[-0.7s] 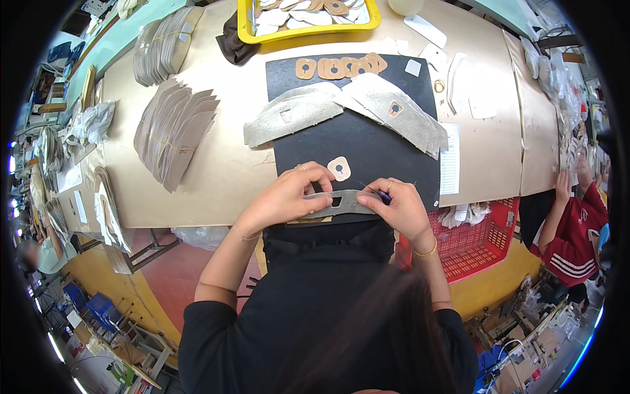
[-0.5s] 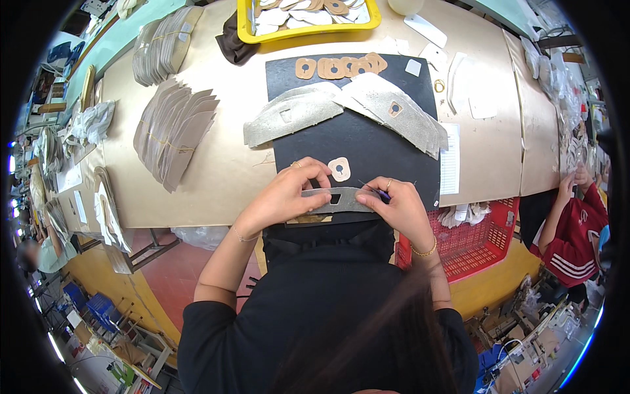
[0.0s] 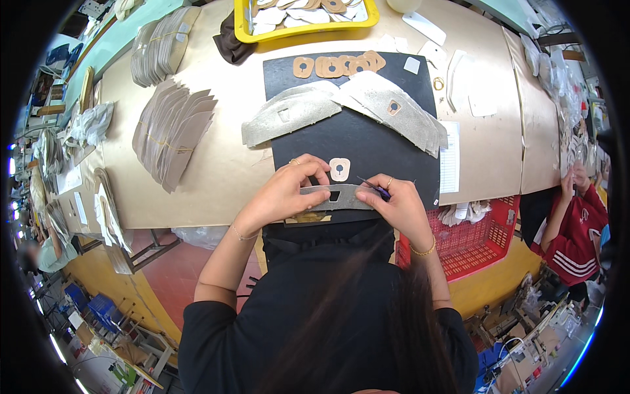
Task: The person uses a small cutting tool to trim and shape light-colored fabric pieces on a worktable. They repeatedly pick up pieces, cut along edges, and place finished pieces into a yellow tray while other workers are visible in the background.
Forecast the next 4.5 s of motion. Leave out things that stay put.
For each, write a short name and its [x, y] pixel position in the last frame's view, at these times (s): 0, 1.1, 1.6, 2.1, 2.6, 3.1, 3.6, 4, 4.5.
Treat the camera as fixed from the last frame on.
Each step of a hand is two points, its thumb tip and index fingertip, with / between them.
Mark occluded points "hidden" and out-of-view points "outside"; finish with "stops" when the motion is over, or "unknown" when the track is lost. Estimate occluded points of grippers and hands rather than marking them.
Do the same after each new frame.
curved grey fabric strip with cutout: [341, 197] [343, 172] stops
purple thread snips: [379, 190] [385, 165] [382, 162] [382, 161] [381, 160] stops
left hand: [327, 198]/[321, 189] [325, 171]/[323, 156] [324, 170]/[322, 156] [324, 171]/[321, 157] [324, 171]/[321, 157] [325, 171]/[321, 156] [321, 174]/[320, 158] [322, 192]/[333, 182] [320, 192]/[334, 182]
right hand: [359, 193]/[363, 187] [364, 171]/[374, 164] [363, 171]/[374, 162] stops

